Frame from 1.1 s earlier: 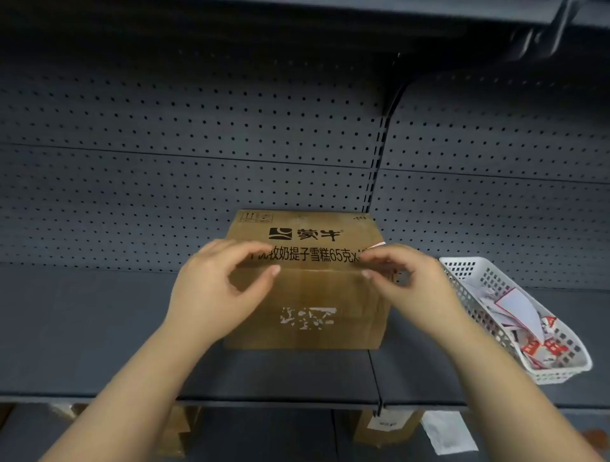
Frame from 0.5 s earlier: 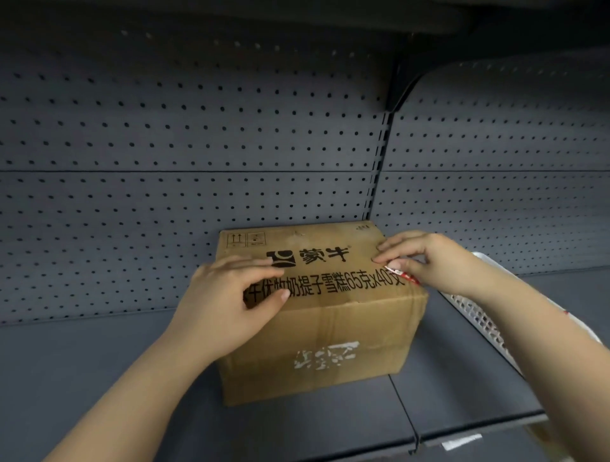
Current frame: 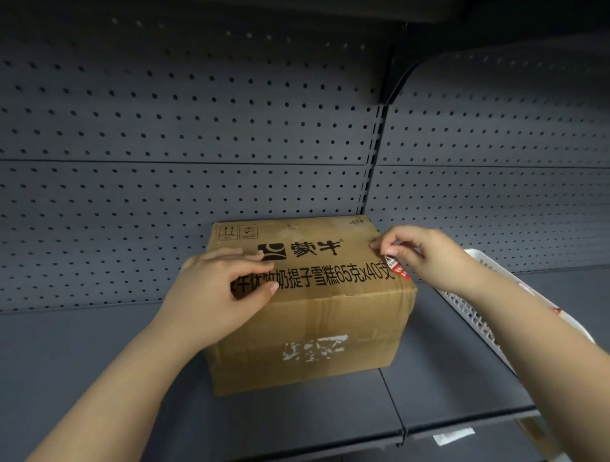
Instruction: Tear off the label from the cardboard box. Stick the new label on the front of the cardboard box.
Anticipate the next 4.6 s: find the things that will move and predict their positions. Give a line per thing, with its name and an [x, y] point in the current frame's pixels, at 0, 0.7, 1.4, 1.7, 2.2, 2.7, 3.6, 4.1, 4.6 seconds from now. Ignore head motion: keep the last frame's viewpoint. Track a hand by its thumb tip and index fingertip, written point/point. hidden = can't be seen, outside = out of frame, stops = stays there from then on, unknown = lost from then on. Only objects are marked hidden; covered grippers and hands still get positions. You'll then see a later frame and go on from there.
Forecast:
red and white sticker label: [397, 269] [417, 266] [422, 389] [334, 438] [318, 409] [335, 380] [321, 364] [320, 356] [316, 353]
left hand: [277, 281]/[279, 259] [280, 284]/[279, 261] [314, 363]/[319, 344] [337, 398]/[325, 392] [308, 379]/[306, 383] [320, 377]/[298, 348] [303, 355]/[288, 369] [302, 340]/[285, 356] [297, 336]/[281, 353]
right hand: [386, 250]/[384, 257] [425, 256]/[417, 251] [407, 364]/[417, 342] [326, 404]/[306, 396] [327, 383]/[344, 378] [344, 358]/[352, 378] [341, 347]/[341, 354] [336, 340]/[338, 344] [331, 336]/[335, 340]

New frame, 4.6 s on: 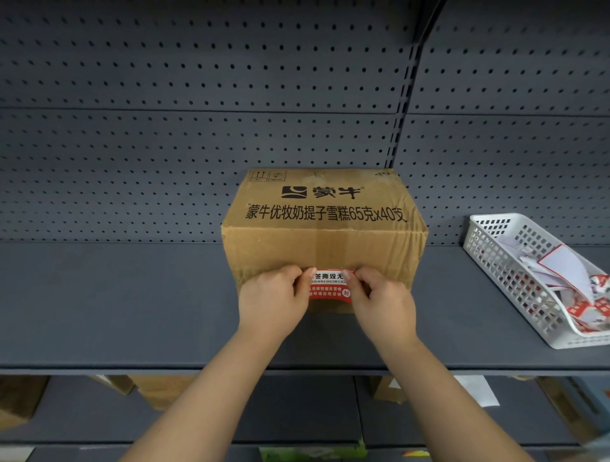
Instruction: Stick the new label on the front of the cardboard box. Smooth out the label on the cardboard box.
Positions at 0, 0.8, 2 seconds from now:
left hand: [313, 269]/[299, 284] [303, 319]/[308, 274] [279, 339]/[287, 297]
right hand: [345, 273]/[350, 279] [347, 316]/[339, 277] [382, 322]/[366, 288]

